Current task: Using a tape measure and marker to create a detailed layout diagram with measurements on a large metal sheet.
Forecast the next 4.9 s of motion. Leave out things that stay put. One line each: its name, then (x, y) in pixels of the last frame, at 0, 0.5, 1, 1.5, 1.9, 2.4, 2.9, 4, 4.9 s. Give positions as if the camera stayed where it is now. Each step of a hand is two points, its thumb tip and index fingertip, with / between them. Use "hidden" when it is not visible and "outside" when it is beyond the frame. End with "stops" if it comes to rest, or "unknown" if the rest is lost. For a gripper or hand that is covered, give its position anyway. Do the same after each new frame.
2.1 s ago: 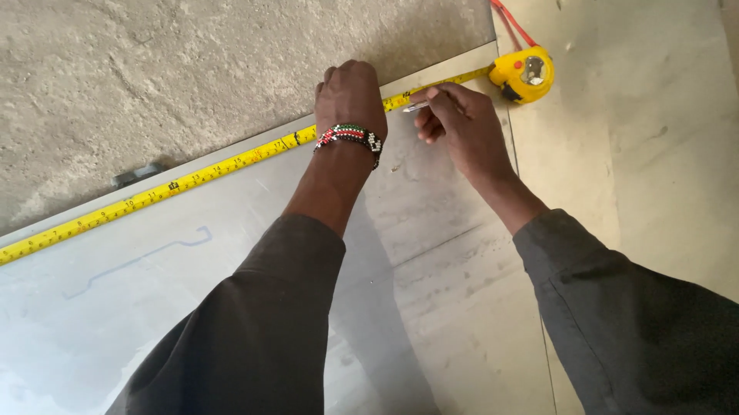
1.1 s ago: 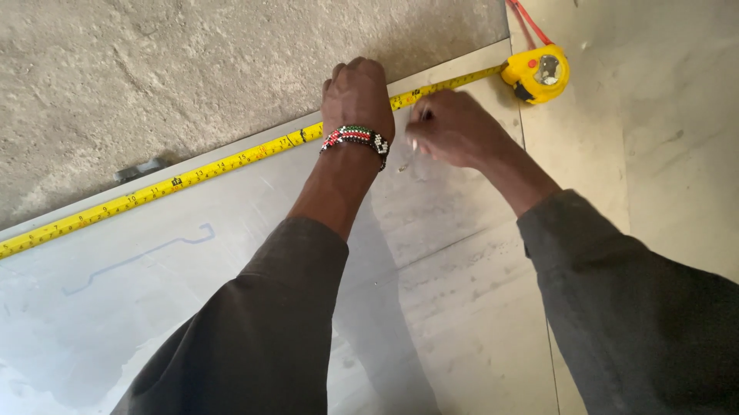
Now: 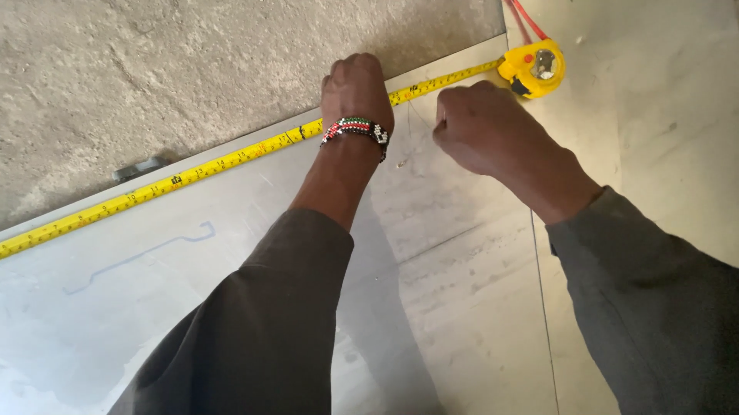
blue and silver marking pen: (442, 93) (456, 88) (465, 81) (453, 89) (447, 91) (455, 88) (473, 137) (482, 149) (477, 82)
right hand: (455, 130)/(465, 140) (434, 92)/(433, 87) (453, 81)/(444, 85) (441, 92)/(430, 94) (437, 102)/(429, 110) (445, 90)/(433, 95) (467, 145)/(460, 156) (480, 139)/(468, 152) (470, 78)/(461, 82)

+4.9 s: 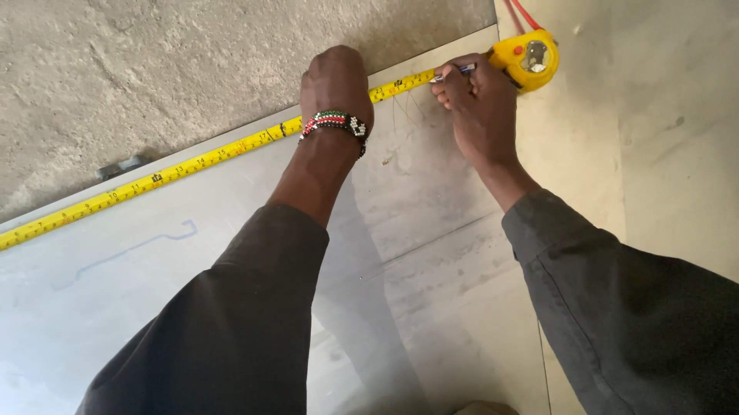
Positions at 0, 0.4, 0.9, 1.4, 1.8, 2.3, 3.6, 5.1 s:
yellow tape measure: (527, 60) (527, 59) (525, 61) (527, 59) (524, 57) (518, 58) (650, 18) (641, 16)
blue and silver marking pen: (455, 73) (454, 73) (448, 84) (457, 76) (469, 111) (556, 8) (477, 69) (458, 38)
left hand: (342, 108)/(356, 91) (341, 106)/(359, 93) (342, 105)/(355, 91) (344, 106)/(354, 86) (340, 107)/(351, 89) (335, 100)/(348, 93) (339, 98)/(349, 97) (373, 93)/(384, 83)
right hand: (447, 68)/(438, 72) (446, 68)/(439, 72) (442, 84)/(436, 100) (445, 73)/(437, 73) (478, 127)/(480, 135) (499, 82)/(519, 32) (472, 62)/(454, 72) (453, 60)/(464, 61)

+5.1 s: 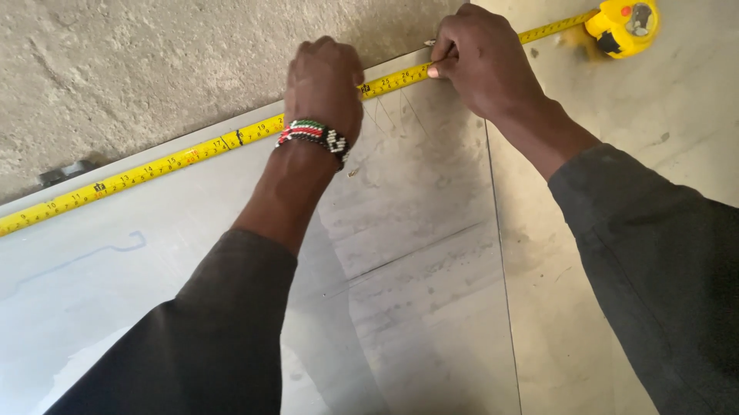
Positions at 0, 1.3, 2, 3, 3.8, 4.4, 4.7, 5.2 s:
yellow tape measure: (624, 27) (614, 27) (611, 25) (613, 27) (614, 24) (615, 27) (612, 27) (629, 8)
blue and silver marking pen: (432, 43) (463, 67) (463, 57) (481, 68) (473, 58) (476, 58) (473, 57) (578, 34)
left hand: (344, 97)/(356, 87) (372, 86)/(381, 70) (370, 90)/(380, 68) (368, 89)/(381, 68) (373, 88)/(383, 65) (373, 86)/(383, 69) (372, 88)/(383, 71) (366, 87)/(380, 70)
right hand: (428, 66)/(439, 67) (448, 68)/(444, 73) (450, 67)/(448, 77) (472, 72)/(467, 87) (463, 66)/(456, 67) (463, 61)/(456, 67) (459, 64)/(455, 68) (581, 45)/(555, 40)

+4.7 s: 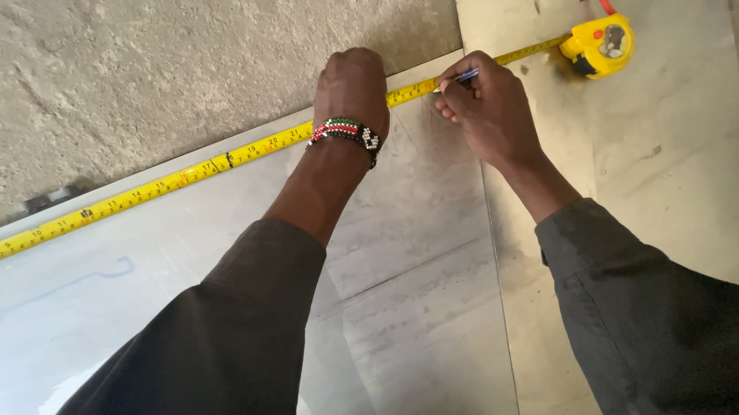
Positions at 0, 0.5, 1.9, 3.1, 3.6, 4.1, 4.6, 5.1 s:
yellow tape measure: (599, 46) (615, 28) (288, 323) outside outside (516, 399) (581, 408) (508, 339)
blue and silver marking pen: (461, 78) (565, 54) (314, 261) outside (346, 380) (553, 358) (620, 367) (540, 289)
left hand: (362, 106)/(373, 89) (356, 105)/(371, 89) outside outside outside (403, 257)/(436, 214) (510, 193)/(540, 151) (338, 117)/(377, 83)
right hand: (447, 86)/(443, 89) (569, 65)/(543, 61) (299, 327)/(313, 270) outside (328, 389)/(334, 391) (521, 362)/(518, 370) (594, 364)/(593, 368) (509, 295)/(507, 301)

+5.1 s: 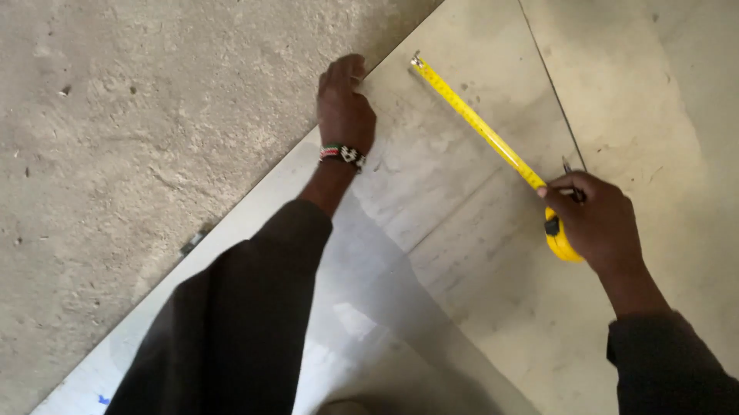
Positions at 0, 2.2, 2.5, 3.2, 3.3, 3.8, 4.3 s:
yellow tape measure: (559, 233) (475, 158) (477, 152) (454, 137) stops
blue and silver marking pen: (572, 179) hidden hidden (365, 52) (376, 53) (377, 59) (384, 64)
left hand: (350, 111)/(368, 71) (369, 48)/(384, 54) stops

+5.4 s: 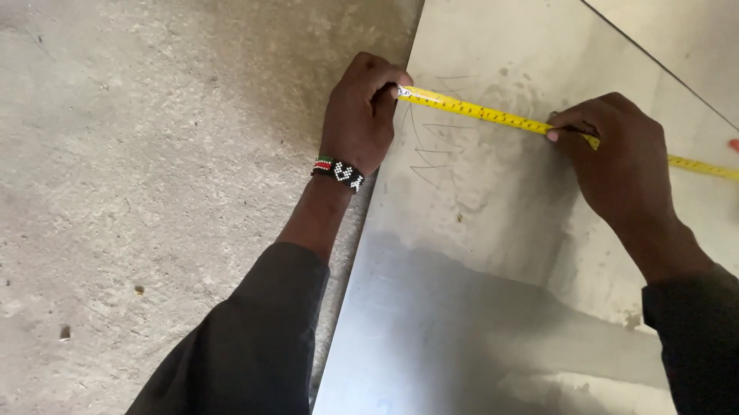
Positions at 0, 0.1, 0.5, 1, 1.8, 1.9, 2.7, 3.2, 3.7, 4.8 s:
yellow tape measure: (537, 127) (538, 128) (539, 128) (586, 142) (575, 138) (574, 138) (580, 139) outside outside outside
blue and silver marking pen: (557, 115) (556, 116) (560, 115) (487, 110) (469, 112) (468, 113) (469, 109) (513, 103) (493, 122) (508, 118)
left hand: (384, 90)/(409, 87) (391, 92)/(409, 90) (400, 90)/(422, 88) (397, 93)/(419, 90) (393, 95)/(416, 93) (394, 94)/(416, 93) (394, 93)/(415, 91) (394, 94)/(416, 90) (394, 96)/(417, 92) (399, 93)/(418, 90)
right hand: (558, 133)/(548, 128) (561, 132)/(548, 130) (557, 133)/(549, 124) (471, 105)/(456, 108) (456, 106)/(448, 111) (455, 107)/(448, 111) (454, 104)/(446, 109) (496, 115)/(483, 123) (487, 111)/(474, 116) (501, 112)/(485, 116)

